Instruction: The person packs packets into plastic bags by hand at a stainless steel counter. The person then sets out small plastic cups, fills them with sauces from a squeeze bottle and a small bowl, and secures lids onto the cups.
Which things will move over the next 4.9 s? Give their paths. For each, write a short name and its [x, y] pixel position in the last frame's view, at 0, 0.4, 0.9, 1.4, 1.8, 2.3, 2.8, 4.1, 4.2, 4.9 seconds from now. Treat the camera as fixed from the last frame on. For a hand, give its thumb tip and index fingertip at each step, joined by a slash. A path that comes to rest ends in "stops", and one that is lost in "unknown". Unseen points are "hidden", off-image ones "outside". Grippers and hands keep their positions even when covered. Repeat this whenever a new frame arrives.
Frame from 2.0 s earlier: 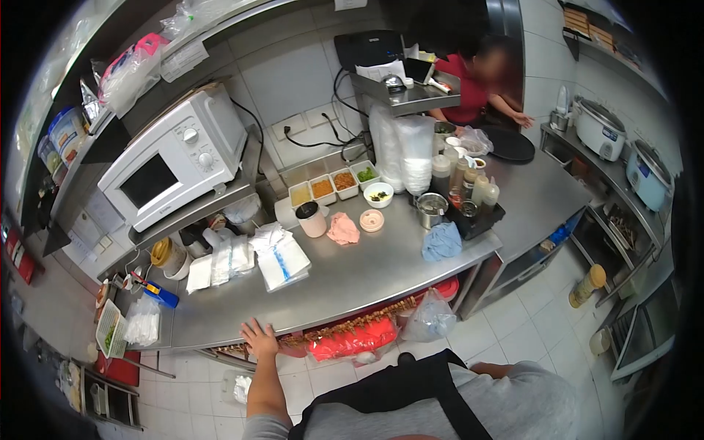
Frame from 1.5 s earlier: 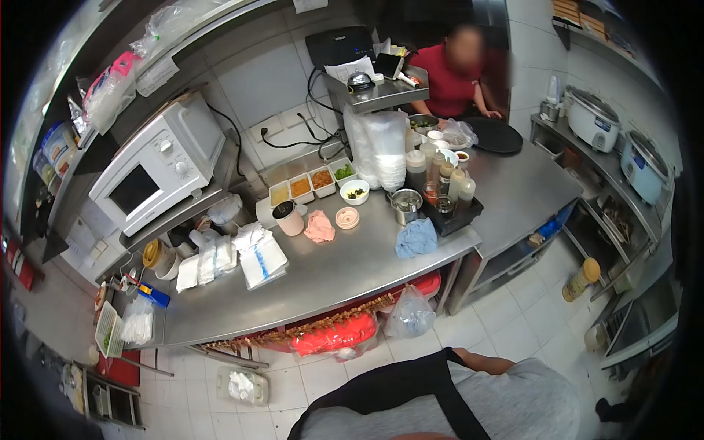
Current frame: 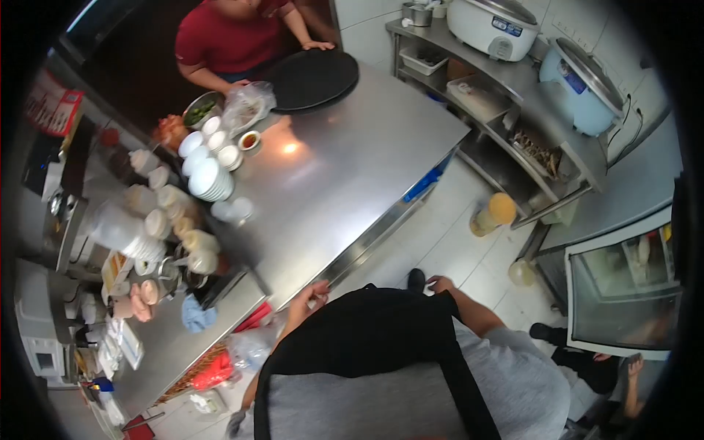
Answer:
small metal cup: hidden hidden hidden hidden hidden hidden hidden [417, 128] [408, 146] [289, 220]
left hand: [326, 300]/[324, 283] [345, 216]/[329, 199] [342, 179]/[320, 166] [353, 133]/[334, 130] [355, 127]/[333, 130] [355, 128]/[331, 134] [355, 128]/[331, 134] [416, 167]/[394, 154] [444, 208]/[426, 192] [429, 345]/[412, 352]
right hand: [424, 290]/[426, 285] [493, 253]/[494, 251] [480, 157]/[479, 153] [423, 73]/[426, 66] [418, 71]/[420, 64] [421, 53]/[426, 49] [422, 50]/[426, 48] [425, 133]/[419, 119] [417, 152]/[409, 138] [308, 229]/[288, 219]

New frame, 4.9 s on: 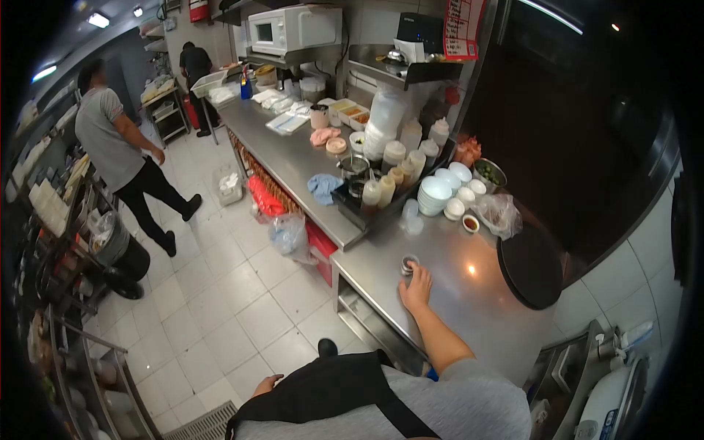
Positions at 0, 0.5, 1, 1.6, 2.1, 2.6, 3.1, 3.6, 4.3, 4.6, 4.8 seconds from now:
small metal cup: [409, 266] [399, 253] stops
left hand: [287, 390]/[281, 375] [230, 328]/[215, 326] [251, 159]/[242, 144] [278, 152]/[274, 142] unknown
right hand: [403, 283]/[411, 264] [408, 273]/[415, 249] [409, 290]/[432, 275] [408, 289]/[419, 281] [428, 283]/[438, 280] [430, 283]/[439, 282] [442, 269]/[451, 268] [406, 209]/[416, 195] [403, 219]/[414, 204] stops

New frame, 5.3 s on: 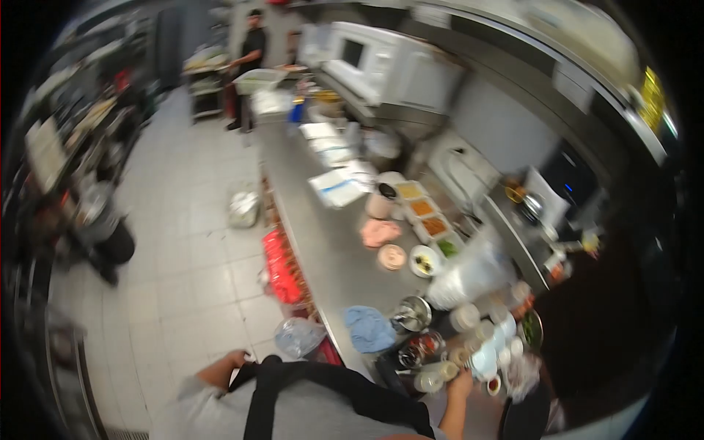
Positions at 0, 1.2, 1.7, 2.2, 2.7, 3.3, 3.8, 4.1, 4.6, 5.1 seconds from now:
clear plastic cup with hinged lid: hidden hidden hidden [453, 341] [307, 323] [330, 338] [318, 334] [311, 334] stops
left hand: [254, 367]/[250, 356] [253, 368]/[247, 359] [253, 366]/[248, 358] [353, 363]/[370, 340] [329, 339]/[328, 337] [327, 339]/[324, 343] [328, 342]/[324, 344] [324, 337]/[322, 338] stops
right hand: [449, 377]/[457, 366] [456, 373]/[470, 363] [459, 373]/[470, 361] [435, 353]/[453, 360] [462, 353]/[482, 345] [497, 374]/[505, 368] [445, 376]/[460, 362] stops

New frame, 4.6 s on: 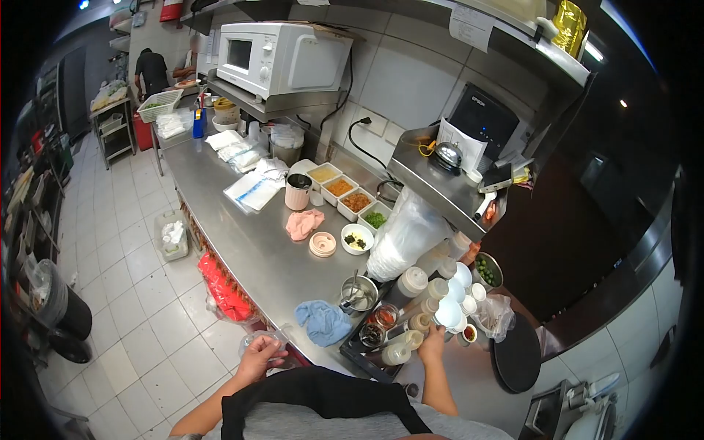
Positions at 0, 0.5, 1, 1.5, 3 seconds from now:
clear plastic cup with hinged lid: [265, 344] [265, 346] [268, 343] [283, 325] [281, 295]
clear plastic cup with hinged lid: hidden hidden hidden [435, 378] [378, 327]
left hand: [276, 342]/[275, 344] [278, 343]/[275, 347] [280, 346]/[276, 349] [294, 332]/[288, 334] [291, 308]/[286, 303]
right hand: [420, 337]/[428, 323] [419, 339]/[426, 323] [421, 345]/[431, 330] [435, 380]/[437, 379] [368, 349]/[379, 332]

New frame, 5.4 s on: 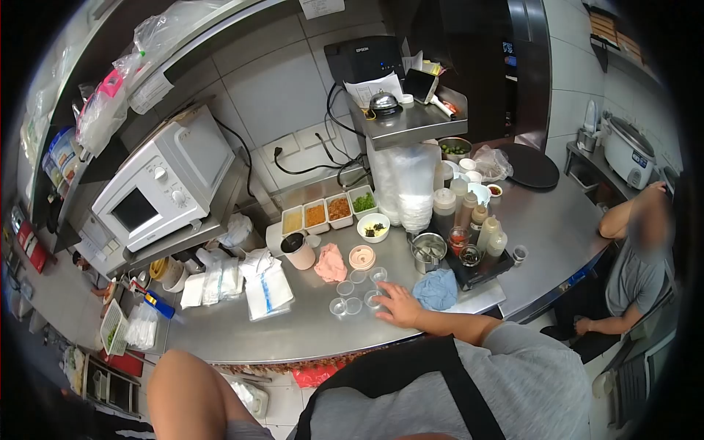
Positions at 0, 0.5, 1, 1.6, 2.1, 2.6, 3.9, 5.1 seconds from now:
brown sauce squeeze bottle: [465, 211] [465, 211] [465, 211] [464, 207] [478, 183] [446, 207] [370, 277] [376, 276]
clear plastic cup with hinged lid: hidden hidden [380, 293] [380, 293] [378, 296] [384, 301] [343, 316] [350, 317]

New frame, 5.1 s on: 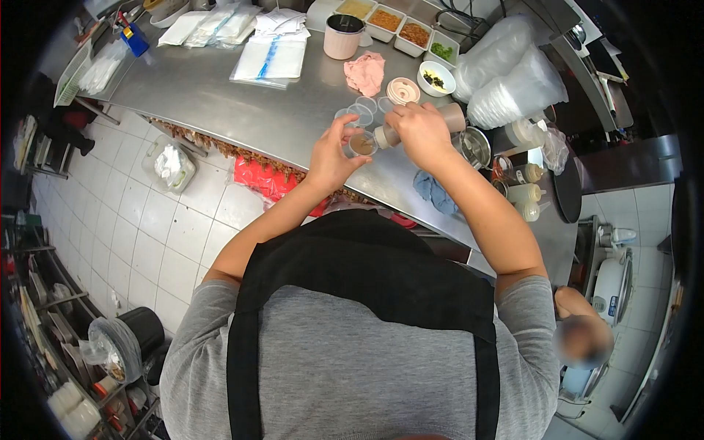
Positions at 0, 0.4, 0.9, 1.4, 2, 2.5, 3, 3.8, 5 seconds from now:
brown sauce squeeze bottle: [424, 126] [427, 130] [446, 101] stops
clear plastic cup with hinged lid: [361, 143] [363, 143] [383, 90] [379, 139] [378, 162] [379, 162] [377, 165] [517, 243] [504, 233]
small white bowl of red sauce: [570, 182] [570, 182] [570, 182] [570, 182] [570, 182] [570, 182] [570, 182] [570, 182] [538, 166]
left hand: [368, 160]/[354, 118] [370, 159]/[357, 118] [394, 109]/[378, 59] [387, 156]/[379, 104] [386, 173]/[385, 138] [382, 161]/[381, 148] [380, 163]/[378, 151] [389, 181]/[389, 168] [388, 159]/[366, 142]
right hand: [404, 132]/[396, 126] [406, 135]/[400, 126] [434, 98]/[450, 82] [451, 105]/[470, 94] [386, 164]/[392, 159] [389, 163]/[394, 155] [387, 163]/[392, 156] [540, 245]/[540, 241] [531, 165]/[545, 164]

